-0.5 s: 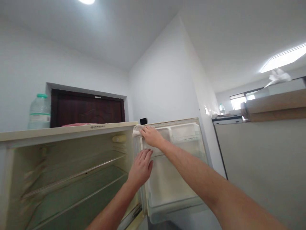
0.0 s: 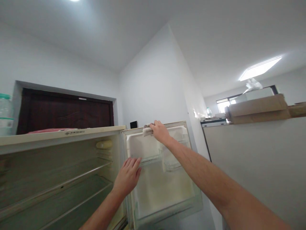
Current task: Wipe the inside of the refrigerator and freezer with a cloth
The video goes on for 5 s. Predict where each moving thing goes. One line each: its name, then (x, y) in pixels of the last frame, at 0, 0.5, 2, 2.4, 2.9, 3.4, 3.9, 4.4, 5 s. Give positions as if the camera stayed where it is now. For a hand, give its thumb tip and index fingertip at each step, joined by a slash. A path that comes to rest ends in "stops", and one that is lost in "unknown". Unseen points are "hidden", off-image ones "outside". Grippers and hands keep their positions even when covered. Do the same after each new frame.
white cleaning cloth: (148, 131) (180, 127) (130, 149) (149, 146) (124, 139) (132, 153) (133, 135) (136, 154) (146, 154)
left hand: (139, 168)/(142, 160) (138, 170)/(142, 160) (120, 141)/(129, 132) (117, 209)/(119, 215) (132, 224)/(140, 216) (136, 218)/(142, 213) (135, 218)/(140, 215) (134, 219)/(138, 212) (136, 218)/(139, 212)
right hand: (153, 130)/(150, 129) (185, 128)/(182, 127) (130, 152)/(130, 153) (151, 149)/(154, 153) (133, 140)/(127, 132) (122, 173)/(124, 171) (139, 135)/(136, 133) (141, 158)/(139, 157) (152, 152)/(149, 153)

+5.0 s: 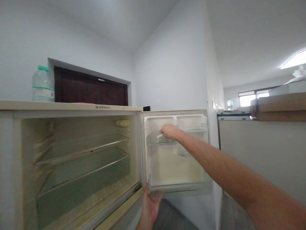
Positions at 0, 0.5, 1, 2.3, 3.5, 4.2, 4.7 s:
white cleaning cloth: (162, 136) (153, 138) (167, 138) hidden (195, 147) (187, 146) (196, 149)
right hand: (167, 135)/(164, 135) (162, 140)/(157, 140) (170, 135)/(168, 135) unknown

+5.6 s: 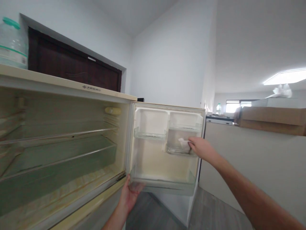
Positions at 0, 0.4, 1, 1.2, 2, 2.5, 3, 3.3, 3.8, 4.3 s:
white cleaning cloth: (185, 145) (180, 171) (139, 144) (137, 147) (154, 144) (155, 151) (158, 172) (166, 157) (171, 168) (175, 172)
white refrigerator door with clear racks: (166, 148) (168, 145) (170, 148) (171, 146) (166, 147) (165, 146) (162, 144) (161, 144) stops
right hand: (189, 142)/(187, 145) (185, 161)/(184, 161) (140, 144)/(141, 138) (137, 154)/(136, 141) (147, 150)/(146, 145) (150, 160)/(149, 152) (164, 169)/(160, 168) (169, 161)/(167, 152) (172, 164)/(172, 161) (177, 172)/(178, 172)

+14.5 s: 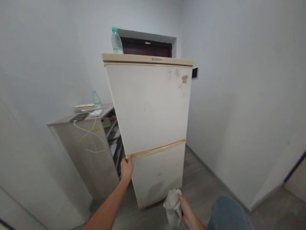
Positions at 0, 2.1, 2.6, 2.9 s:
white cleaning cloth: hidden hidden (246, 156) (248, 149)
white freezer door with ribbed lining: (158, 176) (220, 195) (219, 182) (215, 175)

